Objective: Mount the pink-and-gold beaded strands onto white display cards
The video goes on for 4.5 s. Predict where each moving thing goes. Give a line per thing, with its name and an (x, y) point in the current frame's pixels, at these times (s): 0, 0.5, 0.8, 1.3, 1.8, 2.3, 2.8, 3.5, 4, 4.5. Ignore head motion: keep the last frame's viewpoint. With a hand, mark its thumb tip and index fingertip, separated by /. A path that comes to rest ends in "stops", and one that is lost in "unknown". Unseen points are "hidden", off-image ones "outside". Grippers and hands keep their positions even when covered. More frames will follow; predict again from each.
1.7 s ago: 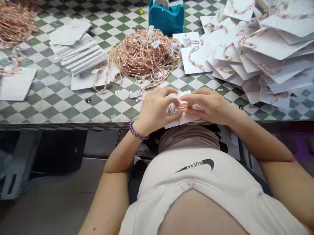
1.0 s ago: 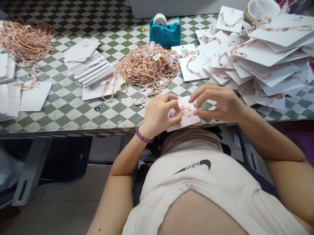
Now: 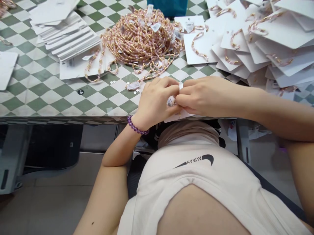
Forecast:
white display card: (180, 106) (182, 104) (182, 102) (181, 102) (182, 104) (182, 106) (186, 106) (186, 106) (187, 106) (188, 105)
pink-and-gold beaded strand: (177, 104) (182, 101) (184, 101) (184, 101) (185, 101) (185, 101) (183, 105) (184, 103) (186, 103) (187, 103)
right hand: (182, 105)/(188, 107) (184, 101)/(180, 93) (187, 123)/(186, 108) (189, 120)/(183, 109) (194, 107)/(187, 99) (185, 107)/(181, 94) (186, 98)/(186, 99) (184, 96)/(187, 98) (180, 96)/(186, 97) (179, 98)/(189, 92)

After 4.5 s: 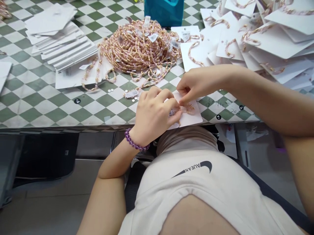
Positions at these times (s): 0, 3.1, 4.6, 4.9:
white display card: (186, 110) outside stops
pink-and-gold beaded strand: (185, 108) outside stops
pink-and-gold beaded strand: hidden hidden (141, 39) (147, 66)
left hand: (179, 108)/(175, 109) (56, 66)/(63, 55) unknown
right hand: (177, 104)/(187, 98) (154, 28)/(155, 26) outside (138, 36)/(144, 43)

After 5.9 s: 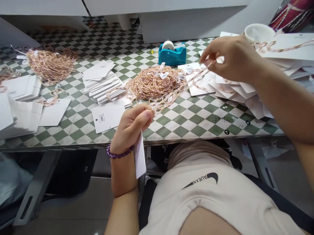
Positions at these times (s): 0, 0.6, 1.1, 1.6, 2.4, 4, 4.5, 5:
white display card: (140, 154) (138, 148) (157, 142) (167, 129) (178, 107) (182, 110) (193, 116) (197, 117)
pink-and-gold beaded strand: (179, 90) (167, 98) (182, 94) (195, 84) (185, 107) (182, 121) (190, 125) (193, 126)
left hand: (152, 110)/(148, 126) (135, 101)/(139, 113) (161, 112)/(162, 115) (180, 103)/(177, 80) (179, 109)/(165, 88) (173, 107)/(174, 98) (180, 112)/(186, 100) (182, 113)/(188, 110)
right hand: (202, 69)/(199, 68) (196, 68)/(196, 84) (206, 59)/(202, 57) (215, 67)/(206, 53) unknown

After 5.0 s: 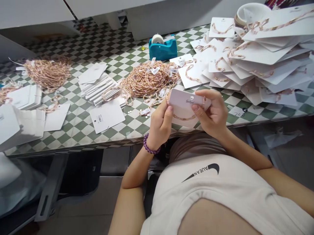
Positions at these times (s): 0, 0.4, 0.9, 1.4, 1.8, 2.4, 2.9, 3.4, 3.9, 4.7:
white display card: (187, 108) (187, 107) (188, 108) (186, 111) (185, 110) (181, 103) (180, 98) (179, 100) (181, 101) (184, 102)
left hand: (172, 106)/(180, 102) (174, 107)/(174, 106) (169, 107)/(179, 106) (166, 105)/(178, 107) (167, 104)/(164, 109) (174, 106)/(171, 99) (171, 105)/(170, 97) (171, 106)/(170, 97) (172, 107)/(173, 97) (174, 109)/(173, 98)
right hand: (194, 107)/(196, 94) (195, 108)/(197, 95) (195, 108)/(197, 96) (195, 113)/(197, 101) (196, 110)/(199, 96) (211, 102)/(204, 83) (200, 97)/(202, 86) (205, 97)/(208, 84) (203, 98)/(209, 90) (204, 98)/(199, 89)

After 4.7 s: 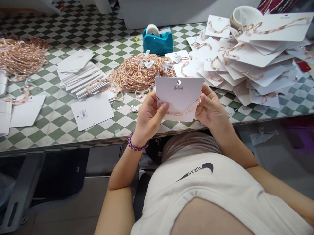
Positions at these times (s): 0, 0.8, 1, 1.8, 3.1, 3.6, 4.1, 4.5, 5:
white display card: (179, 99) (175, 98) (173, 96) (180, 102) (209, 113) (195, 106) (182, 99) (178, 109) (174, 119)
pink-and-gold beaded strand: (180, 113) (178, 112) (177, 110) (177, 117) (179, 108) (204, 120) (180, 104) (177, 114) (173, 120)
left hand: (169, 106)/(168, 95) (169, 105)/(165, 97) (167, 104)/(163, 96) (155, 101)/(154, 84) (166, 118)/(164, 117) (203, 106)/(210, 109) (178, 93)/(174, 88) (172, 102)/(168, 101) (165, 115)/(155, 111)
right hand: (199, 96)/(195, 87) (192, 94)/(192, 95) (194, 92)/(189, 93) (194, 101)/(192, 96) (218, 95)/(205, 103) unknown

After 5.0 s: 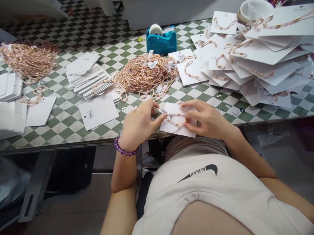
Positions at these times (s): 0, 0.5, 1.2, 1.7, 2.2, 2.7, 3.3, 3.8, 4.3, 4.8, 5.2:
white display card: (178, 119) (182, 122) (185, 121) (184, 120) (184, 120) (183, 120) (179, 121) (179, 120) (184, 122) stops
pink-and-gold beaded strand: (177, 120) (181, 120) (182, 118) (182, 117) (182, 118) (180, 117) (177, 119) (177, 119) (179, 117) (181, 114) (181, 118)
left hand: (168, 115)/(158, 112) (182, 125)/(185, 104) (181, 121)/(181, 114) (180, 121)/(181, 113) (179, 120)/(181, 114) (180, 120)/(180, 112) (164, 114)/(165, 112) (164, 104)/(167, 106) (190, 118)/(191, 118) (186, 117)/(185, 110) (179, 120)/(180, 114)
right hand: (185, 122)/(187, 122) (187, 123)/(186, 123) (188, 122)/(187, 120) (186, 122)/(189, 120) (185, 122)/(187, 120) (186, 120)/(183, 118) (186, 121)/(183, 119) (185, 121)/(183, 119) (186, 120)/(187, 120) (185, 120)/(185, 116) (185, 121)/(183, 118)

